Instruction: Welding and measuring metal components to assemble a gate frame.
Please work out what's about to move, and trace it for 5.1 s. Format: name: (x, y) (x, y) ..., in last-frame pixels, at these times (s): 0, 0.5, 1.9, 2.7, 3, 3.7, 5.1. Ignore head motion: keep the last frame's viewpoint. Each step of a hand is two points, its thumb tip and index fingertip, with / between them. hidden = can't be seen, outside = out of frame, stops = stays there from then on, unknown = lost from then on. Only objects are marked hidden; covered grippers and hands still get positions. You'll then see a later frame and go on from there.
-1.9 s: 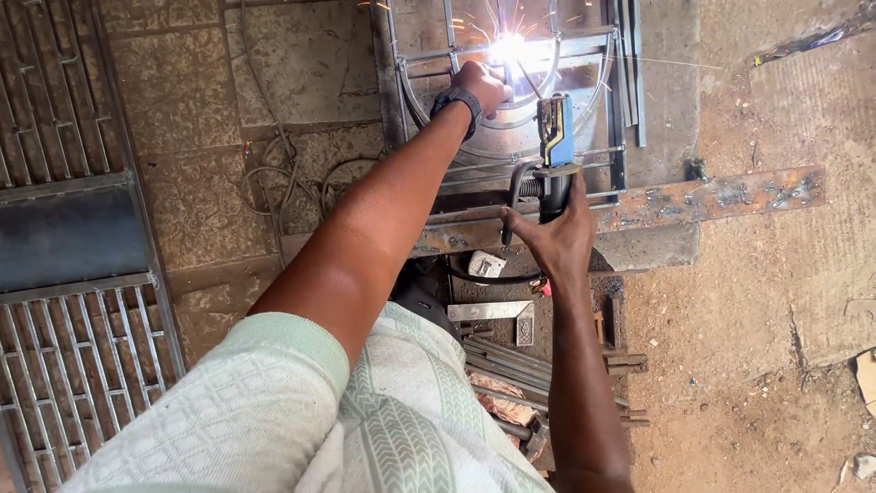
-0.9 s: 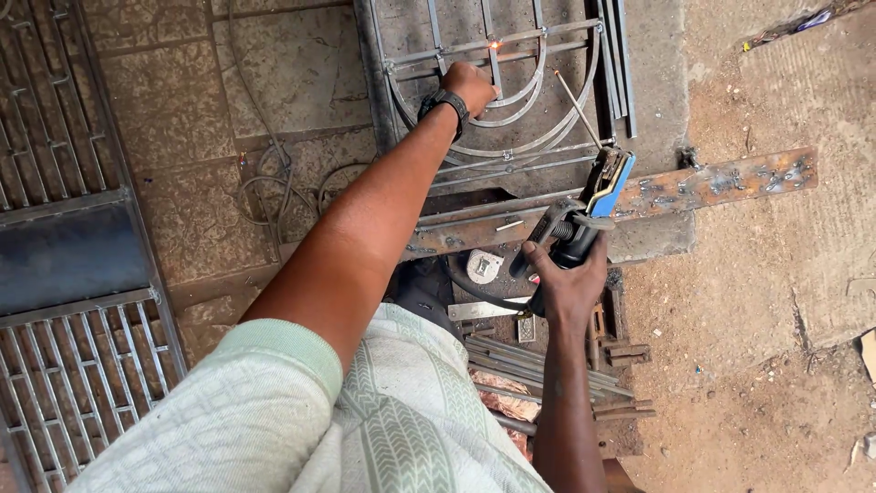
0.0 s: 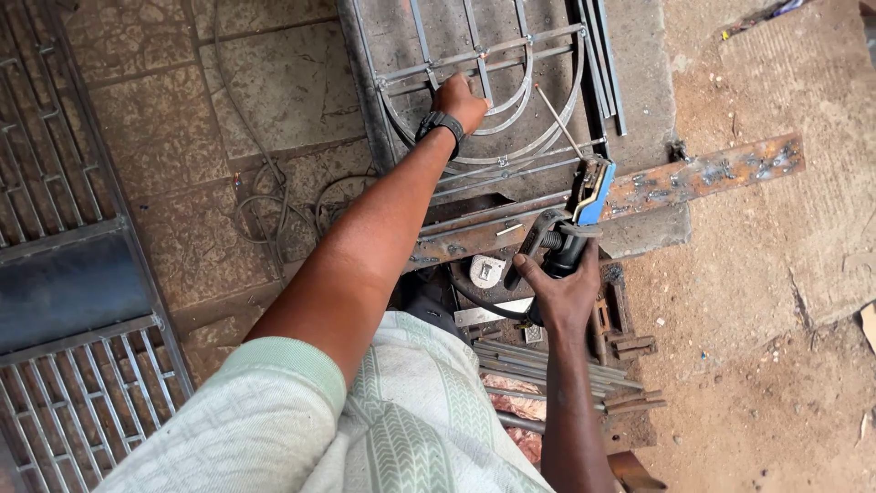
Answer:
blue and black electrode holder: (580, 215) (564, 200) (520, 159) (516, 175) (516, 176) (566, 210) (467, 199)
left hand: (488, 103)/(470, 95) (491, 94)/(474, 84) (489, 212)/(502, 215) (484, 220)/(497, 224) (485, 222)/(498, 226) (451, 247)/(468, 215) (199, 155)/(185, 135)
right hand: (516, 259)/(568, 230) (504, 251)/(579, 217) (478, 214)/(539, 160) (475, 224)/(546, 178) (476, 226)/(541, 182) (505, 225)/(543, 211) (423, 196)/(479, 208)

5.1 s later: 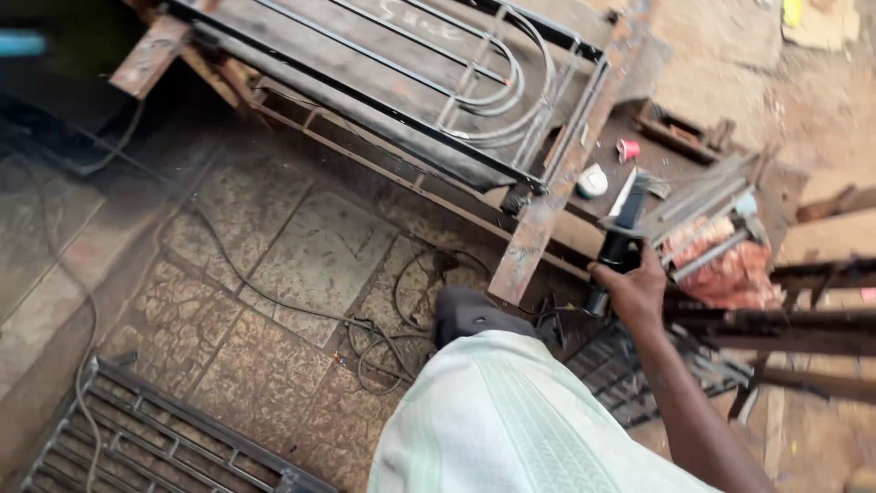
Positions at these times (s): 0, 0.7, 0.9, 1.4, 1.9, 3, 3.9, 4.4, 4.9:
blue and black electrode holder: (620, 236) (653, 228) (607, 261) hidden hidden hidden hidden hidden hidden
steel gate grille with arches: (390, 58) (390, 58) (390, 58) (390, 58) (390, 58) (405, 38) (396, 24) outside outside
left hand: (341, 470)/(310, 472) (271, 294)/(247, 292) (250, 288)/(223, 295) (257, 75)/(240, 35) (315, 59)/(319, 48) (318, 62)/(324, 54) (315, 72)/(308, 54) outside outside
right hand: (594, 268)/(629, 232) (630, 216)/(640, 227) (612, 248)/(612, 251) (588, 283)/(580, 286) (341, 279)/(349, 283) (443, 211)/(473, 220) (543, 153)/(536, 161) outside (405, 47)/(424, 26)

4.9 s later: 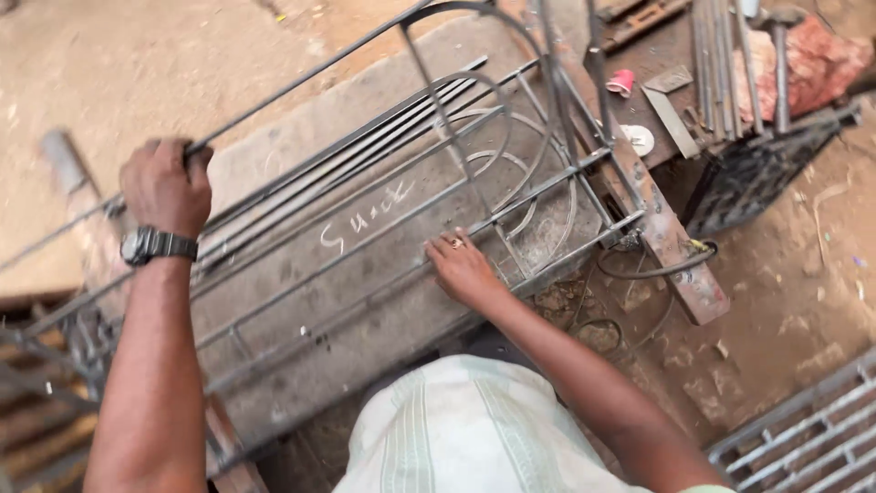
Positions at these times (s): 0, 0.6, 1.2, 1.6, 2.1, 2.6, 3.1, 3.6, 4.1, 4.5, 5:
steel gate grille with arches: (342, 226) (364, 243) (361, 248) (366, 256) (386, 238) stops
short steel rod: hidden hidden hidden hidden hidden hidden (775, 55) (773, 7) (475, 210) (358, 267) (334, 273)
short steel rod: hidden hidden hidden hidden hidden hidden (723, 72) (714, 23) (446, 218) (354, 279) (337, 275)
short steel rod: hidden hidden hidden hidden hidden hidden (722, 72) (712, 24) (446, 218) (352, 270) (333, 269)
left hand: (201, 153)/(192, 153) (277, 190)/(269, 190) (287, 193)/(276, 190) (291, 198)/(282, 193) (298, 272)/(258, 255) (339, 311)/(299, 295) (359, 344)/(321, 325) (500, 266)/(464, 242) (451, 221)/(453, 226) (377, 287)/(364, 290) (350, 290)/(332, 283)
right hand: (436, 277)/(427, 245) (450, 320)/(452, 314) (451, 317)/(449, 308) (464, 318)/(463, 314) (740, 135)/(746, 129) (708, 131)/(729, 133) (711, 124)/(709, 123) (707, 94)/(706, 109) (524, 279)/(514, 242) (644, 104)/(645, 94) (646, 95)/(651, 92)

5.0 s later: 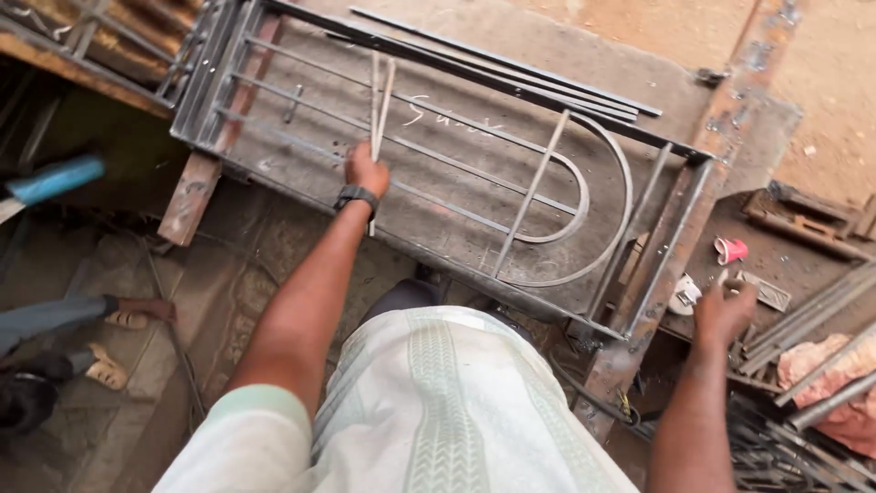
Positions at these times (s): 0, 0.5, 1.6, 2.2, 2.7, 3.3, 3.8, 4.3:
white tape measure: (684, 294) (684, 294) (707, 296) (490, 274) (459, 322) (488, 325) (487, 311) (472, 352)
short steel rod: (375, 130) (378, 120) (351, 120) (256, 98) (256, 98) (256, 98) (299, 111) (299, 103)
short steel rod: (379, 141) (382, 127) (395, 149) (418, 155) (433, 168) (403, 166) (416, 167) (416, 167)
short steel rod: (382, 134) (385, 125) (401, 149) (413, 151) (425, 157) (445, 159) stops
left hand: (376, 160)/(372, 142) (384, 141)/(377, 136) (366, 134)/(362, 137) (418, 178)/(407, 144) (435, 187)/(428, 141) (404, 169)/(404, 151) (326, 160)/(323, 141) (318, 148)/(310, 144)
right hand: (714, 281)/(721, 284) (703, 266)/(720, 268) (686, 301)/(724, 305) (473, 272)/(497, 260) (443, 312)/(464, 305) (477, 315)/(497, 306) (476, 301)/(492, 291) (460, 339)/(478, 334)

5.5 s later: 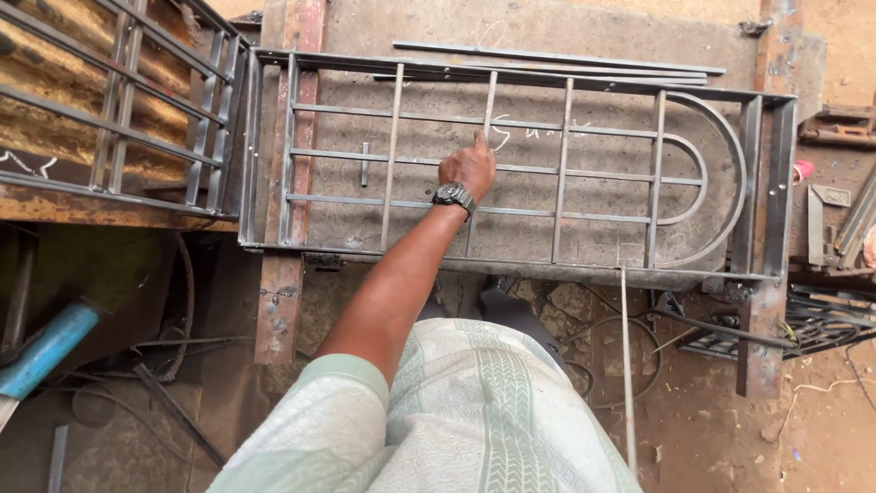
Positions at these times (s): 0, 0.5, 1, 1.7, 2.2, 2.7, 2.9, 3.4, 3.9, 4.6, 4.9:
white tape measure: hidden (750, 240) (634, 91) (623, 92) (623, 91) (613, 94) (637, 122) (578, 232) (569, 234) (608, 228) (666, 263)
short steel rod: (482, 162) (482, 162) (491, 145) (487, 165) (482, 166) (478, 167) (479, 159) (463, 157) (456, 170) (455, 157) (456, 160)
left hand: (490, 152)/(479, 128) (485, 152)/(477, 141) (492, 155)/(483, 131) (494, 154)/(485, 133) (490, 156)/(479, 136) (487, 154)/(474, 136) (488, 184)/(465, 161) (455, 253)/(452, 255) (450, 254)/(449, 257) (445, 257)/(444, 259) (438, 259)/(436, 259)

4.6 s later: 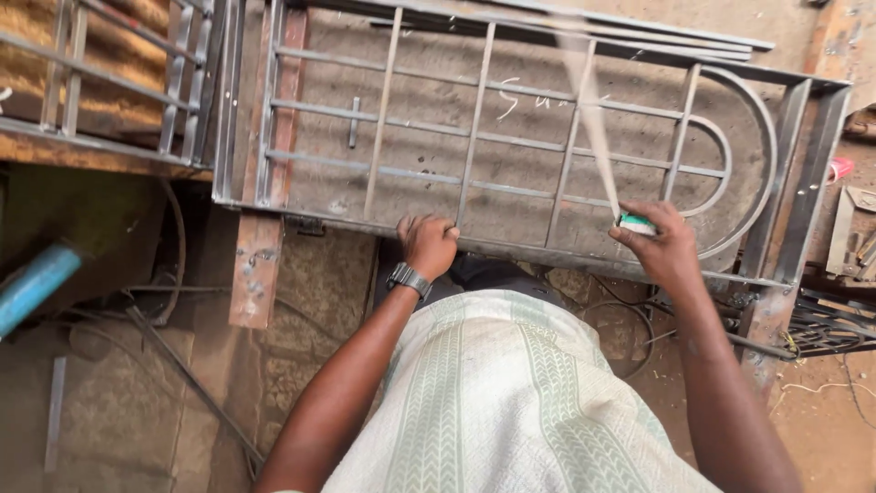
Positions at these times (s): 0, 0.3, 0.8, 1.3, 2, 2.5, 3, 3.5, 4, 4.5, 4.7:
blue and black electrode holder: hidden hidden hidden hidden (802, 402) (846, 341) (687, 146) (593, 79) stops
white tape measure: (635, 223) (691, 263) (847, 337) (796, 305) stops
short steel rod: (475, 127) (475, 130) (474, 121) (436, 133) (467, 128) (477, 138) (480, 136) (481, 121) stops
left hand: (456, 232)/(454, 234) (448, 234)/(446, 233) (448, 236)/(444, 226) (426, 244)/(414, 238) (488, 33)/(477, 43) (499, 30)/(490, 44) (500, 31)/(487, 39) (484, 124)/(472, 116) stops
right hand: (612, 235)/(619, 213) (692, 256)/(693, 249) (803, 327)/(831, 325) (813, 352)/(819, 352) (803, 399)/(810, 392) (786, 347)/(836, 342) (676, 186)/(693, 147) (559, 150)/(615, 77) (555, 149)/(597, 85) (556, 150)/(603, 80) (555, 150)/(606, 80)

